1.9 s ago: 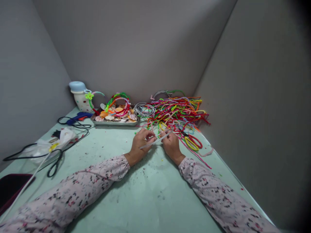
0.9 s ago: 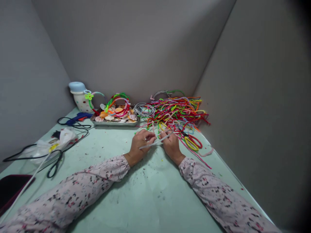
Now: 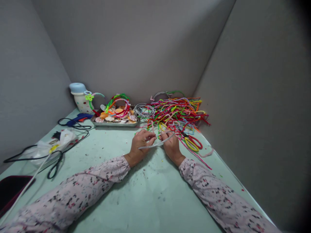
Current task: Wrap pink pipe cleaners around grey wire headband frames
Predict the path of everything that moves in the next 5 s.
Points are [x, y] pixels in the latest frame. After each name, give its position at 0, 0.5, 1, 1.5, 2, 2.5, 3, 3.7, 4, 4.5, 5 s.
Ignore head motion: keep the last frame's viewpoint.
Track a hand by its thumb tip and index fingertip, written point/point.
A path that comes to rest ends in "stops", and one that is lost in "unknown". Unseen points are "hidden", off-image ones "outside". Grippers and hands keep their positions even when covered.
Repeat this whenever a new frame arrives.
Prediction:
grey wire headband frame: [160, 144] [158, 139] [158, 141] [158, 142] [155, 143] [154, 140] [153, 138] [153, 137] stops
light pink pipe cleaner: [154, 132] [154, 135] [155, 136] [155, 138] [156, 140] stops
left hand: [155, 138]/[156, 135] [155, 138]/[156, 135] [156, 138]/[156, 136] [155, 137]/[155, 137] [154, 137]/[155, 138] [155, 137]/[154, 139] [154, 137]/[155, 139] [155, 137]/[154, 141] stops

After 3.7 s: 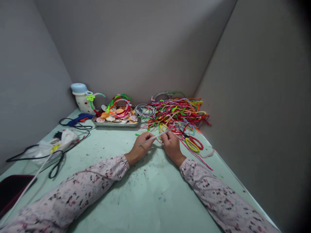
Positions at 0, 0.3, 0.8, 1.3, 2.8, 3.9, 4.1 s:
grey wire headband frame: [154, 137] [154, 135] [154, 135] [154, 135] [164, 145] stops

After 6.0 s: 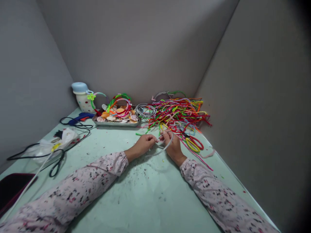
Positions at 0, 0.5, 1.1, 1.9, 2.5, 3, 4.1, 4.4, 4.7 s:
grey wire headband frame: [169, 144] [171, 146] [174, 149] [172, 149] [171, 149] [171, 150] [174, 150] stops
left hand: [156, 140]/[158, 143] [156, 139]/[155, 144] [157, 138]/[155, 143] [156, 139]/[154, 140] [155, 139]/[152, 138] [156, 140]/[153, 139] [154, 138]/[154, 142] stops

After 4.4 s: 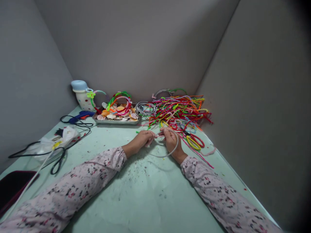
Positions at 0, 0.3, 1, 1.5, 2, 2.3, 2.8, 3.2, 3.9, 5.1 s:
grey wire headband frame: [175, 148] [175, 148] [176, 152] [174, 150] [174, 145] [175, 145] [161, 126] [152, 124] [162, 128] [163, 137]
right hand: [165, 129]/[160, 130] [165, 130]/[160, 131] [166, 131]/[159, 131] [165, 130]/[159, 131] [167, 129]/[161, 132] [167, 128]/[162, 132] [159, 134]/[156, 134] [159, 134]/[157, 135] [158, 135]/[158, 137] [160, 135]/[159, 138]

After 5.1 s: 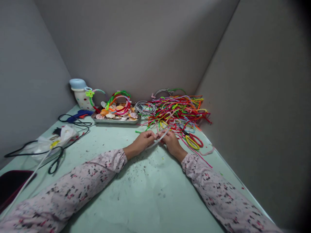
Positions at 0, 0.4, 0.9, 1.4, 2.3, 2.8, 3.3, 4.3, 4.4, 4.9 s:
grey wire headband frame: [163, 137] [166, 139] [167, 139] [165, 138] [167, 139] [159, 132] [177, 150] [172, 151] stops
left hand: [158, 136]/[154, 140] [157, 137]/[154, 141] [157, 138]/[155, 141] [157, 135]/[154, 140] [157, 137]/[154, 141] [156, 135]/[154, 139] [156, 137]/[155, 140] [155, 132]/[153, 138] stops

